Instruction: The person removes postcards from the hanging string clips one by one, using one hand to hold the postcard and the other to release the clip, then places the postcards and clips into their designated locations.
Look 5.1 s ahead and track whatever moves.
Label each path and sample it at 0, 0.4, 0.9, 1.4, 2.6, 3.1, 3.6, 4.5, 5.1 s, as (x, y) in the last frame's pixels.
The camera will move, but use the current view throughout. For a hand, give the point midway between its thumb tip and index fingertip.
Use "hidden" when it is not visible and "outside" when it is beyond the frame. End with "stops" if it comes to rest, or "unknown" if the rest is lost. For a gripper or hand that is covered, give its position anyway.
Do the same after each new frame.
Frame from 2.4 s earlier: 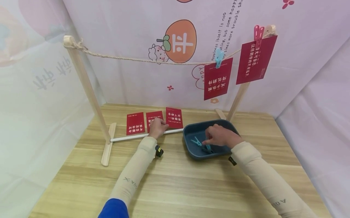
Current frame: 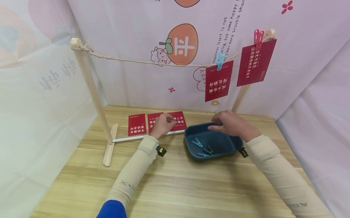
left hand: (179, 121) (179, 121) (182, 118) (185, 115) (196, 109) (201, 107) (206, 106) (212, 100) (210, 99)
right hand: (213, 127) (215, 125) (218, 120) (224, 111) (231, 88) (231, 82) (231, 78) (231, 71) (227, 68)

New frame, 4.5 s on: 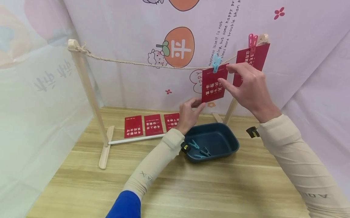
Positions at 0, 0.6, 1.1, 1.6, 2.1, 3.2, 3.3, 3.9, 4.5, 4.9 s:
red postcard with white text: (214, 84) (213, 84) (213, 84) (212, 85) (212, 84) (213, 84) (213, 84) (210, 85) (207, 86) (204, 85)
light blue clothespin: (216, 64) (216, 64) (216, 64) (215, 64) (215, 65) (213, 62) (214, 61) (211, 68) (215, 76) (216, 85)
left hand: (208, 102) (206, 101) (205, 101) (205, 101) (205, 100) (205, 101) (205, 101) (204, 102) (201, 103) (199, 102)
right hand: (226, 74) (223, 70) (221, 63) (218, 58) (216, 55) (217, 52) (217, 51) (215, 58) (217, 68) (219, 78)

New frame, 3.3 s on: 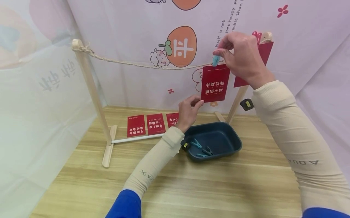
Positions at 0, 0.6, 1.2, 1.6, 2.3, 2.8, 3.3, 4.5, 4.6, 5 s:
red postcard with white text: (215, 83) (213, 85) (209, 85) (207, 84) (201, 86) (200, 89) (196, 93) (185, 104) (183, 105) (178, 110)
light blue clothespin: (216, 60) (214, 67) (217, 75) (218, 84) (216, 92) (214, 97) (215, 103) (213, 114) (212, 115) (211, 119)
left hand: (207, 100) (206, 101) (203, 102) (201, 102) (194, 102) (192, 102) (187, 105) (174, 115) (173, 116) (169, 121)
right hand: (219, 50) (218, 56) (220, 67) (222, 77) (218, 88) (216, 93) (216, 99) (214, 111) (214, 113) (212, 117)

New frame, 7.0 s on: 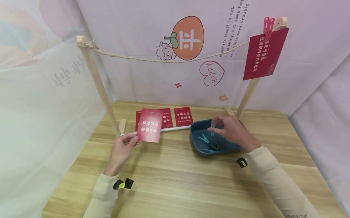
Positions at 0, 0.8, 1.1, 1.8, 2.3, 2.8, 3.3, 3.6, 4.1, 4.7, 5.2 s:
red postcard with white text: (149, 126) (139, 142) (136, 147) (130, 152) (128, 152) (128, 151) (127, 155) stops
light blue clothespin: (213, 130) (210, 135) (209, 136) (210, 138) (211, 141) stops
left hand: (142, 136) (132, 153) (129, 158) (125, 163) (123, 164) (120, 164) (121, 162) (123, 160) (126, 157) (134, 154) (140, 150)
right hand: (214, 128) (212, 131) (212, 132) (212, 135) (212, 136) (213, 136) (214, 133) (215, 132) (217, 131) (220, 130) (222, 128)

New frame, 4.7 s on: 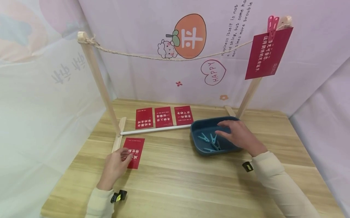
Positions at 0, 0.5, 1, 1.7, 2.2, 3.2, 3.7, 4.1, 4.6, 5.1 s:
left hand: (134, 153) (140, 149) (146, 142) (156, 135) (163, 131) (182, 120) (192, 115) (200, 110) (209, 104) (220, 99)
right hand: (221, 129) (223, 128) (227, 126) (232, 122) (233, 122) (237, 111) (240, 104) (245, 97) (253, 87) (260, 76)

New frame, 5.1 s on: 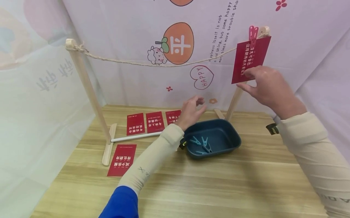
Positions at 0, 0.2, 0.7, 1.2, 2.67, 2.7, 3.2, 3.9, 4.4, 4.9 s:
left hand: (209, 103) (213, 101) (223, 93) (233, 85) (238, 81) stops
right hand: (244, 81) (246, 77) (250, 71) (254, 63) (260, 29) (259, 29) (257, 26) (255, 28) (255, 21) (254, 17)

